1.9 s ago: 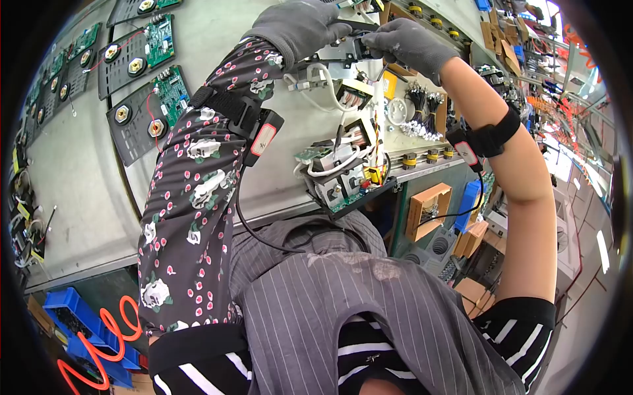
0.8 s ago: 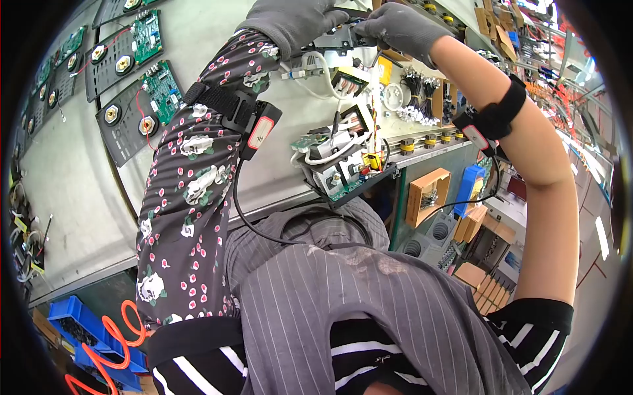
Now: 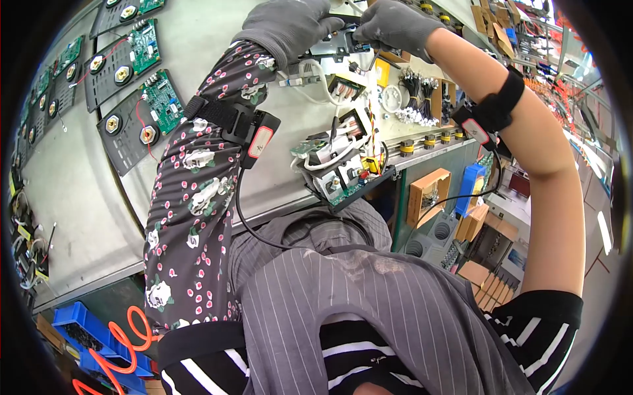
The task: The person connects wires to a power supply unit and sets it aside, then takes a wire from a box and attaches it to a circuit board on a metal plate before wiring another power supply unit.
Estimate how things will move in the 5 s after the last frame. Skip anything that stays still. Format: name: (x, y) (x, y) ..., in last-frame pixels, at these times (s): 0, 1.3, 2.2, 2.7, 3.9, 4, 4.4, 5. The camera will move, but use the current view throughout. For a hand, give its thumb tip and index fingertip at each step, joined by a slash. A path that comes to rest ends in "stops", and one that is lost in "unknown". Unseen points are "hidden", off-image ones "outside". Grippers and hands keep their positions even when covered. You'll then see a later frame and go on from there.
power supply unit with yellow transformer and white cables: (332, 51) (328, 13) stops
power supply unit with yellow transformer and white cables: (342, 163) (342, 163) (344, 159) (385, 156) (373, 138) (367, 139) (374, 130) (360, 132)
left hand: (338, 22)/(316, 18) (281, 22)/(273, 30) (288, 143)/(321, 161) (347, 169)/(320, 131) (338, 109)/(327, 96) (339, 109)/(325, 97) (334, 107)/(319, 96) (329, 106)/(317, 98)
right hand: (362, 37)/(368, 38) (377, 5)/(377, 10) (370, 101)/(358, 117) (412, 160)/(390, 117) (375, 125)/(372, 111) (360, 123)/(358, 114) (386, 121)/(378, 115) (384, 120)/(383, 115)

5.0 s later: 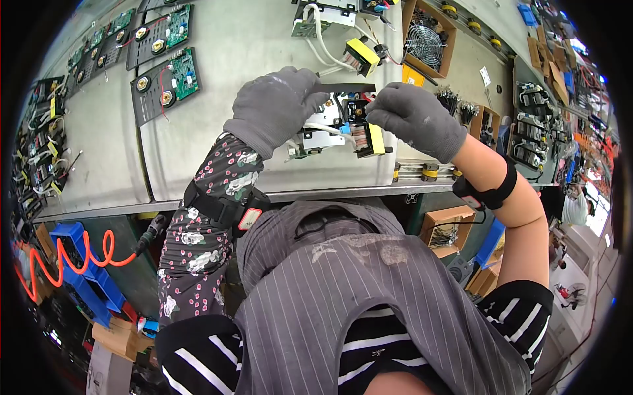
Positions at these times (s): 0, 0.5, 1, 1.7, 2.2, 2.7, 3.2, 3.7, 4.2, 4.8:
power supply unit with yellow transformer and white cables: (336, 122) (332, 122) (329, 124) (329, 131) (330, 125) (322, 126) (333, 128) (339, 128) (335, 137) (332, 135)
left hand: (319, 96)/(310, 87) (321, 96)/(310, 87) (324, 95)/(309, 86) (327, 97)/(311, 89) (331, 98)/(316, 89) (332, 97)/(316, 88) (336, 101)/(319, 90) (339, 100)/(321, 89) (340, 101)/(325, 92) (340, 100)/(326, 91)
right hand: (375, 117)/(378, 113) (378, 129)/(379, 119) (372, 122)/(372, 116) (350, 118)/(340, 105) (364, 98)/(377, 85) (365, 133)/(355, 121) (361, 104)/(381, 106) (371, 87)/(369, 99) (373, 102)/(366, 88) (372, 102)/(370, 93)

